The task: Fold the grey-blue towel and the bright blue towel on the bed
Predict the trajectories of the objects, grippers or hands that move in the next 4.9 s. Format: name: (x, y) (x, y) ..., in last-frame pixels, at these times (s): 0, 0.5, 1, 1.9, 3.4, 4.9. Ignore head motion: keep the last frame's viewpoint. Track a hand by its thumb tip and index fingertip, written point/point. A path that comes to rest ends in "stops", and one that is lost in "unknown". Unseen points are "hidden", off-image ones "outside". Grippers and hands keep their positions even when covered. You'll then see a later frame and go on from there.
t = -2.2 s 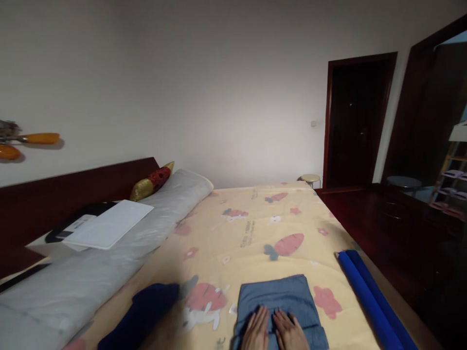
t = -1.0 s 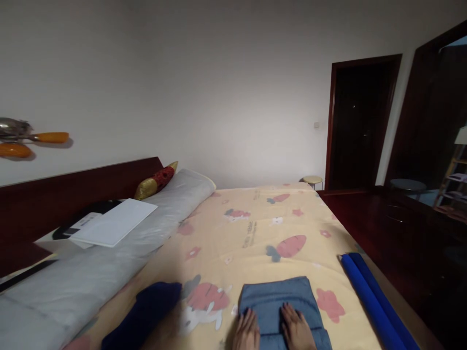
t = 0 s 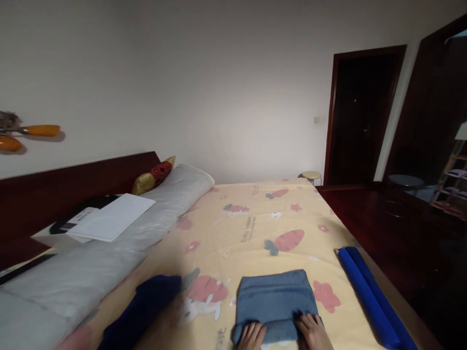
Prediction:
grey-blue towel: (276, 307) (275, 293) (275, 296) (276, 297) (274, 309) (277, 311)
left hand: (257, 343)/(267, 326) (270, 314)/(273, 303) (261, 312)/(266, 300) (258, 324)/(268, 310) (240, 326)/(245, 310) (268, 318)/(267, 303)
right hand: (305, 337)/(294, 324) (281, 312)/(273, 302) (284, 306)/(282, 294) (299, 320)/(288, 307) (300, 315)/(298, 305) (309, 294)/(303, 289)

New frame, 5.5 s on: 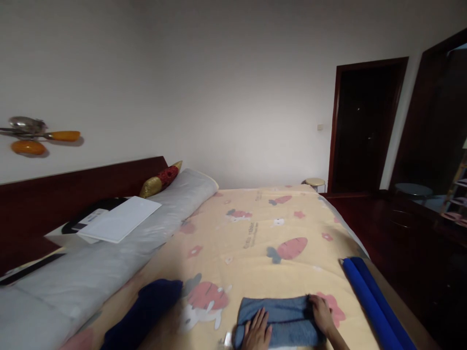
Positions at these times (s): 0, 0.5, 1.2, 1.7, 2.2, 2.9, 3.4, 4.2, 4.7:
left hand: (270, 330)/(269, 313) (272, 327)/(272, 308) (249, 315)/(247, 300) outside/(263, 328) (260, 329)/(264, 316) (250, 346)/(259, 313) (249, 333)/(255, 322) (258, 345)/(258, 312) (249, 346)/(252, 314)
right hand: (316, 304)/(309, 300) (300, 308)/(297, 292) (301, 311)/(304, 297) (309, 347)/(299, 329) (303, 325)/(297, 313) (307, 338)/(302, 311) (309, 335)/(302, 312) (296, 340)/(293, 310) (307, 338)/(304, 310)

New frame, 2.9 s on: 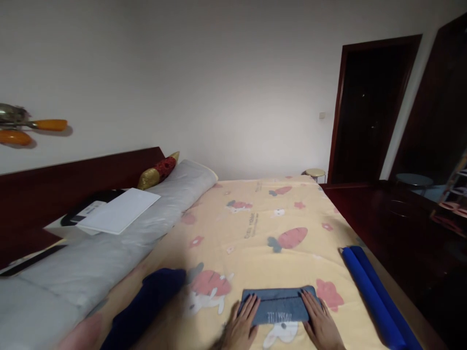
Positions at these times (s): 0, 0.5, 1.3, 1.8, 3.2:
grey-blue towel: (279, 305) (277, 313) (277, 312) (278, 312) (292, 348)
left hand: (251, 329)/(259, 299) (250, 318)/(256, 307) (259, 328)/(258, 298) (250, 328)/(253, 300) unknown
right hand: (306, 321)/(301, 297) (307, 318)/(301, 297) (295, 323)/(293, 296) (306, 321)/(303, 296) (293, 323)/(295, 310)

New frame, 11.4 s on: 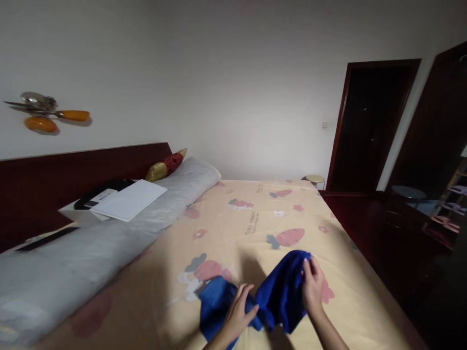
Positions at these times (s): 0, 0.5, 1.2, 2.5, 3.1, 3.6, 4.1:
bright blue towel: (283, 290) (347, 293) (309, 317) (298, 279) (291, 294) (283, 292) (282, 323)
darker teal-blue towel: (219, 306) (209, 296) (161, 284) stops
left hand: (253, 308)/(253, 284) (203, 289)/(215, 278) (297, 298)/(297, 288) (209, 265)/(211, 257) (198, 260)/(198, 260) unknown
right hand: (302, 259)/(299, 264) (369, 265)/(369, 272) (311, 292)/(311, 294) (402, 268)/(403, 269) (398, 281)/(398, 275) (407, 279)/(412, 281) (406, 282)/(413, 281)

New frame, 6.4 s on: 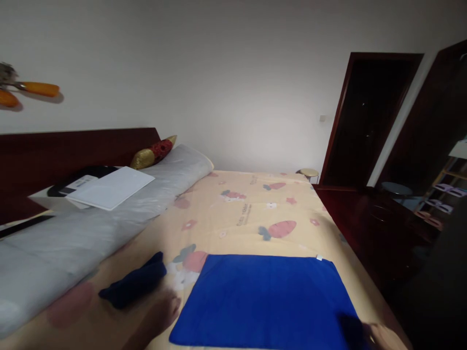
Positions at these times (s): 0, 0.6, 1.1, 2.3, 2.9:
left hand: (181, 303)/(180, 308) (264, 313)/(270, 292) (265, 315)/(271, 292) (257, 303)/(260, 284) (214, 297)/(211, 282)
right hand: (357, 326)/(352, 325) (270, 311)/(267, 294) (269, 313)/(268, 294) (282, 304)/(284, 288) (330, 301)/(335, 286)

